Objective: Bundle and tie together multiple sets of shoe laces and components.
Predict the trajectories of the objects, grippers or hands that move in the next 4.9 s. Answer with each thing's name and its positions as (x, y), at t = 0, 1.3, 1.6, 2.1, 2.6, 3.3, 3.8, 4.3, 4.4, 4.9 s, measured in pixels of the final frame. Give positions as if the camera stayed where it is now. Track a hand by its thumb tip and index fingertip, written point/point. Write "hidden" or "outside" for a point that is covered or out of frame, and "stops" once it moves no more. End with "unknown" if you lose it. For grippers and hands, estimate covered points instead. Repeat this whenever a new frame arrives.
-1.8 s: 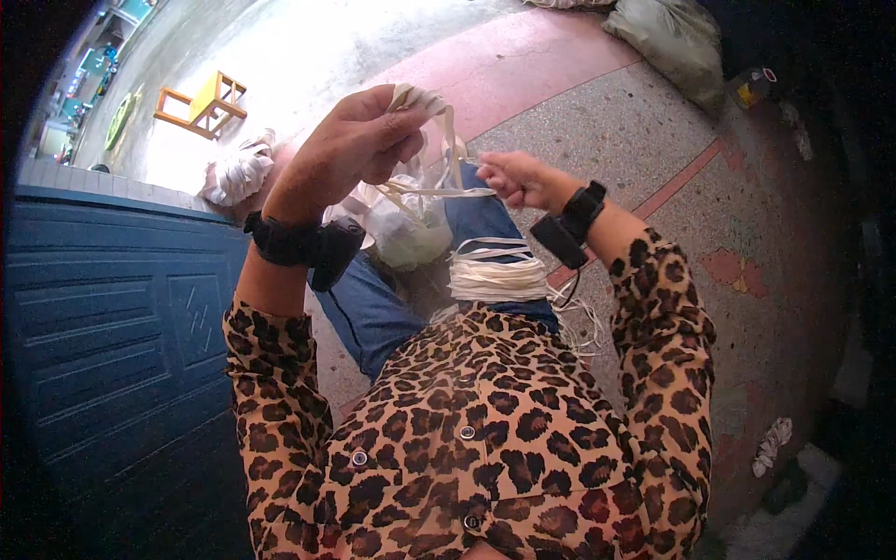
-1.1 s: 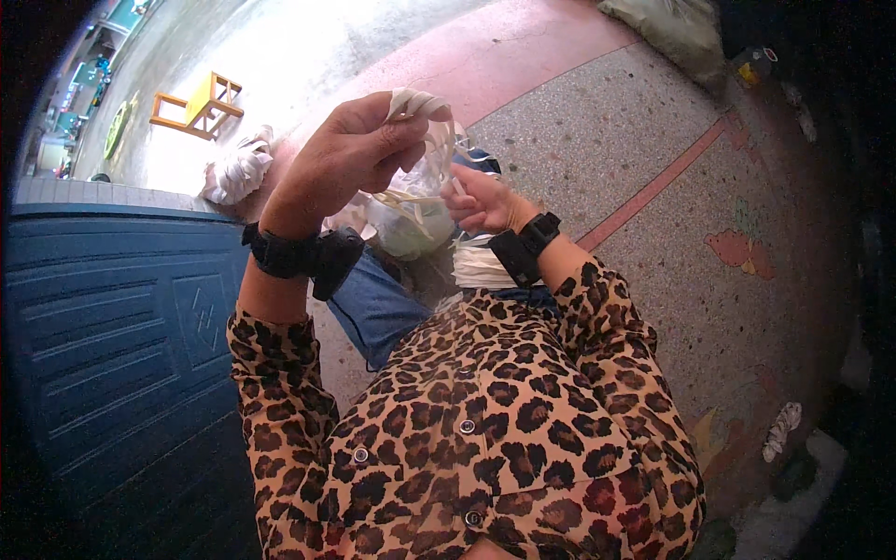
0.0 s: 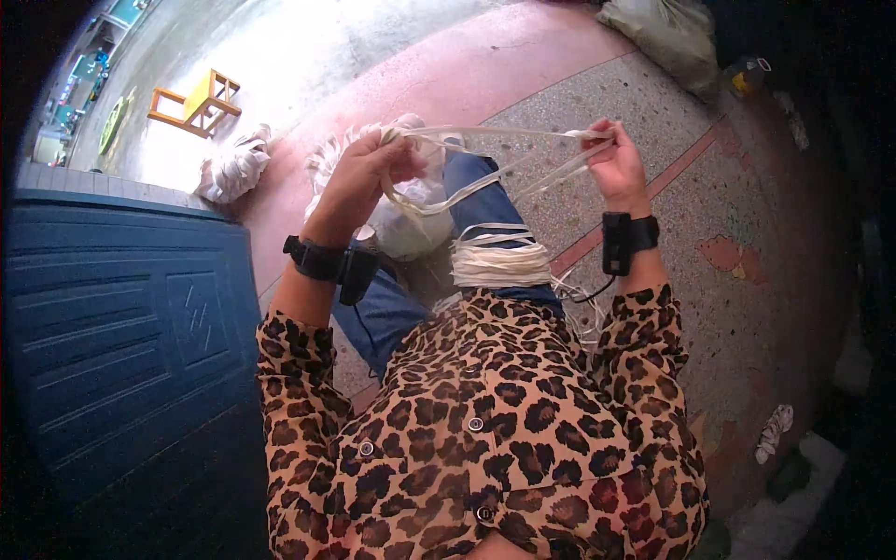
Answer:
small bunch of white shoelaces: (490, 134) (452, 168) (474, 160) (573, 172) (444, 175) (471, 162) (503, 198) (426, 164) (430, 163) (433, 155)
left hand: (400, 140)/(414, 146) (438, 171)/(449, 186) (436, 157)/(450, 167) (400, 143)/(424, 143) (395, 124)/(420, 115) (390, 130)/(409, 129) (358, 124)/(368, 109) (392, 117)/(366, 103) (394, 119)/(362, 107) (397, 144)/(357, 111)
right hand: (618, 125)/(606, 122) (476, 147)/(465, 165) (535, 113)/(517, 123) (645, 77)/(617, 72) (454, 171)/(452, 173) (510, 130)/(500, 138) (620, 128)/(615, 136) (421, 188)/(434, 174) (421, 182)/(438, 168) (444, 167)/(442, 160)

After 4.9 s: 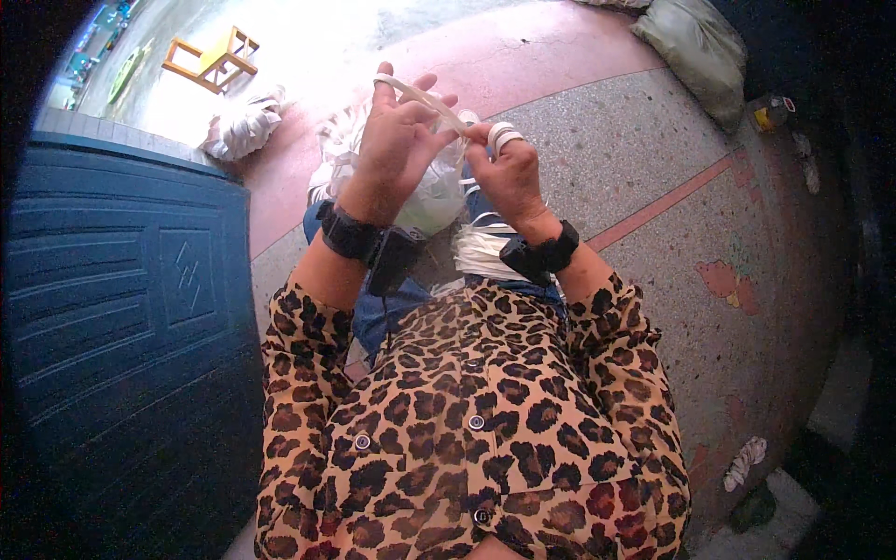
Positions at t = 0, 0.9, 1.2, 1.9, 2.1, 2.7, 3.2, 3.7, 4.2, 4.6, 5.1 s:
small bunch of white shoelaces: (465, 129) (489, 127) (626, 149) (701, 172) (677, 156) (594, 81) (507, 92) (464, 79) (474, 73) (483, 73) (503, 71)
short white lace strip: hidden hidden (321, 168) (191, 383) (252, 433) (345, 416) hidden hidden hidden hidden hidden
left hand: (429, 109)/(388, 69) (445, 119)/(449, 96) (222, 141)/(236, 129) (148, 436)/(152, 436) (195, 453)/(204, 459) (245, 241)/(244, 227) (455, 180)/(459, 147) (453, 167)/(460, 154) (456, 155)/(471, 152) (448, 164)/(470, 167) (446, 180)/(455, 184)
right hand: (474, 143)/(473, 136) (497, 118)/(488, 141) (715, 117)/(714, 110) (742, 129)/(740, 130) (733, 102)/(728, 105) (661, 9)/(641, 14) outside outside outside outside outside

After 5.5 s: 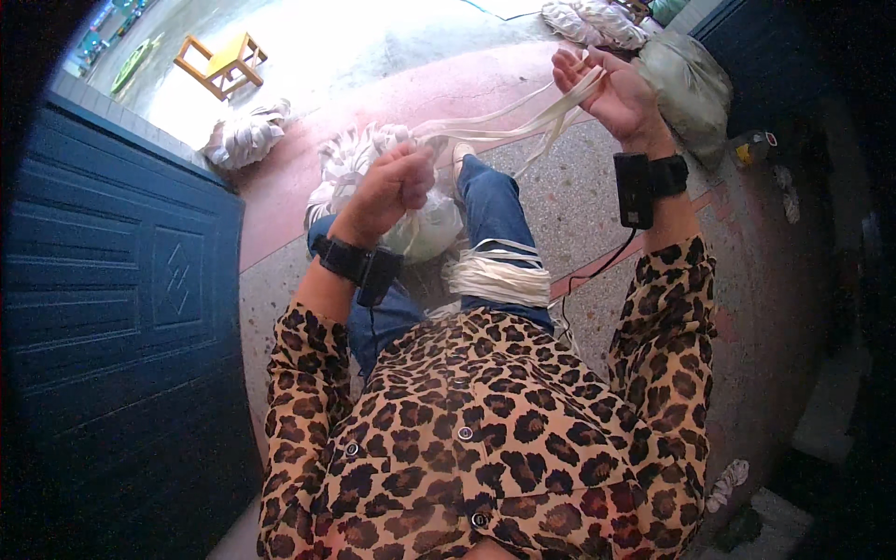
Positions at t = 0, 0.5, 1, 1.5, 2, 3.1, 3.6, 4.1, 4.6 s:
small bunch of white shoelaces: (532, 123) (527, 113) (503, 116) (497, 121) (523, 147) (507, 240) (517, 289) hidden hidden
left hand: (430, 157)/(430, 165) (462, 162)/(474, 177) (469, 147)/(496, 153) (472, 137)/(495, 140) (404, 174)/(418, 185) (483, 230)/(473, 243) (459, 272)/(452, 280) (441, 265)/(439, 260) (485, 267)/(489, 256)
right hand: (590, 50)/(573, 55) (566, 32)/(536, 35) (548, 35)/(513, 42) (533, 50)/(507, 57) (646, 128)/(639, 127) (519, 280)/(511, 266) (574, 341)/(578, 347) (559, 263)/(561, 264) (501, 251)/(500, 254)

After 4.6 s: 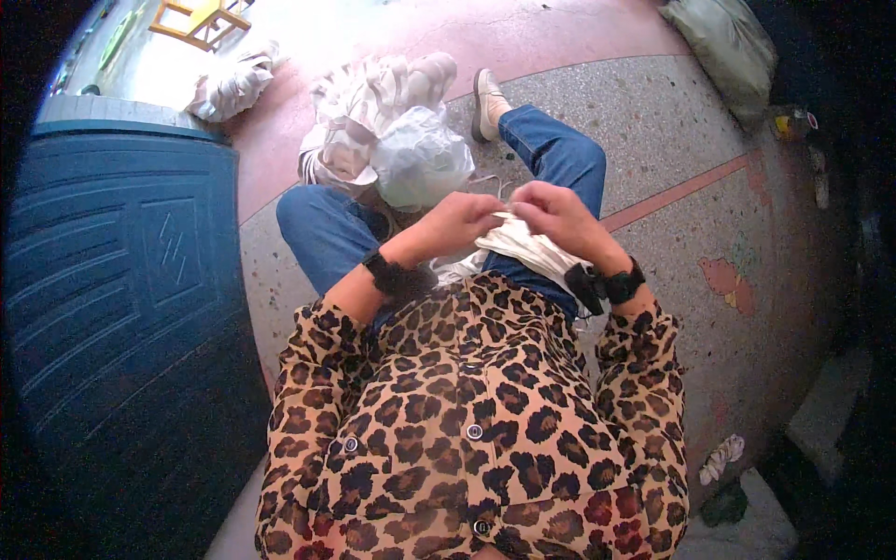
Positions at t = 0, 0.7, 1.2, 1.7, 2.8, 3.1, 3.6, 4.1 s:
thick bundle of white shoelaces: (529, 245) (519, 246) (558, 253) (523, 251) (647, 220) (633, 227) (620, 223) (559, 233)
left hand: (501, 228)/(506, 214) (468, 226)/(458, 226) (540, 218)/(542, 212) (476, 253)/(470, 190) (458, 265)/(468, 245) (454, 272)/(462, 255) (460, 274)/(471, 261) (472, 273)/(479, 255)
right hand: (520, 211)/(519, 213) (606, 283)/(615, 263) (570, 246)/(566, 219) (645, 285)/(632, 286) (791, 229)/(772, 181) (782, 232)/(766, 197) (754, 225)/(744, 204) (656, 270)/(648, 272)

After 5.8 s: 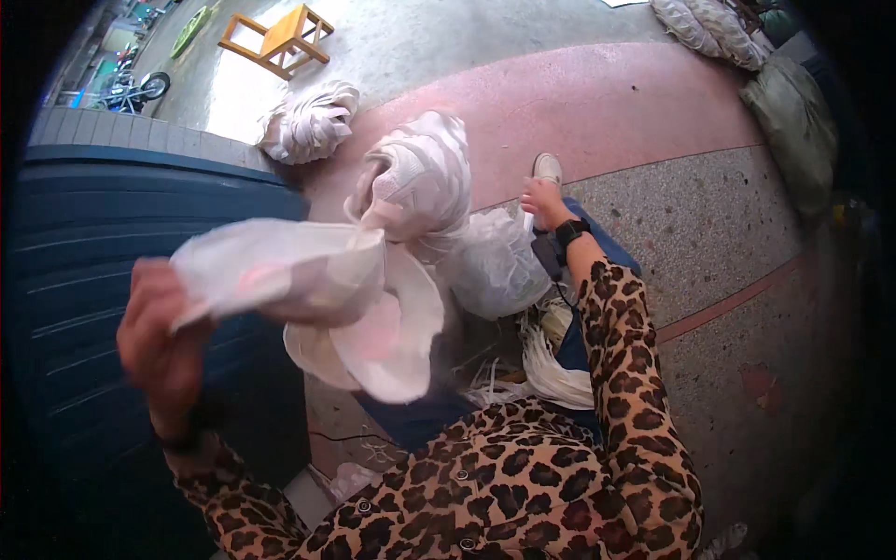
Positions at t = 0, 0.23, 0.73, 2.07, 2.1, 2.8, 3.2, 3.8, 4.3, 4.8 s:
bundle of white and pink shoe uppers: (378, 238) (347, 287) (321, 291) (407, 239) (407, 240) (400, 239) stops
long flat white shoelace: hidden hidden hidden hidden hidden (450, 193) (434, 189) (463, 159) (603, 310) (552, 254)
left hand: (221, 298)/(210, 293) (199, 449)/(181, 451) (112, 427)/(112, 415) (351, 279)/(355, 286) (350, 283)/(354, 287) (309, 317)/(314, 309) (320, 323)/(323, 315) (316, 271)/(308, 247) (503, 342)/(512, 323) (271, 267)/(282, 256)
right hand: (523, 180)/(521, 182) (462, 156)/(458, 161) (412, 131)/(411, 145) (369, 316)/(363, 312) (371, 317)/(365, 313) (475, 189)/(470, 184) (451, 205)/(447, 200) (481, 122)/(479, 130) (762, 268)/(744, 236) unknown

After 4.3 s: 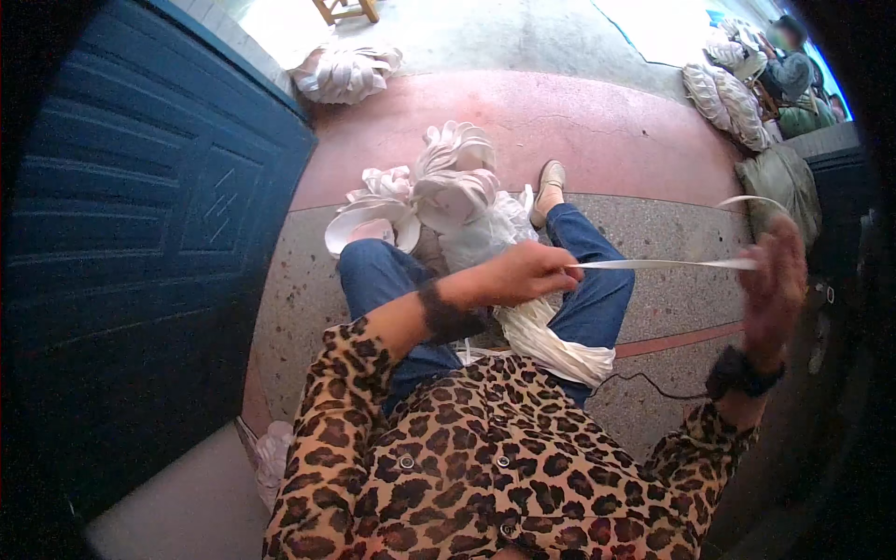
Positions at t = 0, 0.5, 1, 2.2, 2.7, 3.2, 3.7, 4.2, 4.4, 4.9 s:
long flat white shoelace: (658, 263) (621, 219) (620, 390) (560, 370) hidden hidden hidden hidden hidden hidden
left hand: (566, 283)/(574, 269) (386, 146)/(394, 142) (518, 307)/(514, 307) (508, 339)/(508, 336) (492, 305)/(493, 302) (494, 308)/(494, 307) (483, 305)/(486, 302) (376, 225)/(372, 217) (367, 220)/(367, 216) (413, 220)/(405, 218)
right hand: (763, 251)/(752, 232) (817, 424)/(821, 421) (750, 407)/(753, 411) (604, 419)/(608, 420) (585, 396)/(598, 361) (605, 383)/(605, 373) (602, 380)/(609, 362) (622, 354)/(622, 324) (536, 309)/(523, 283) (487, 220)/(489, 189)

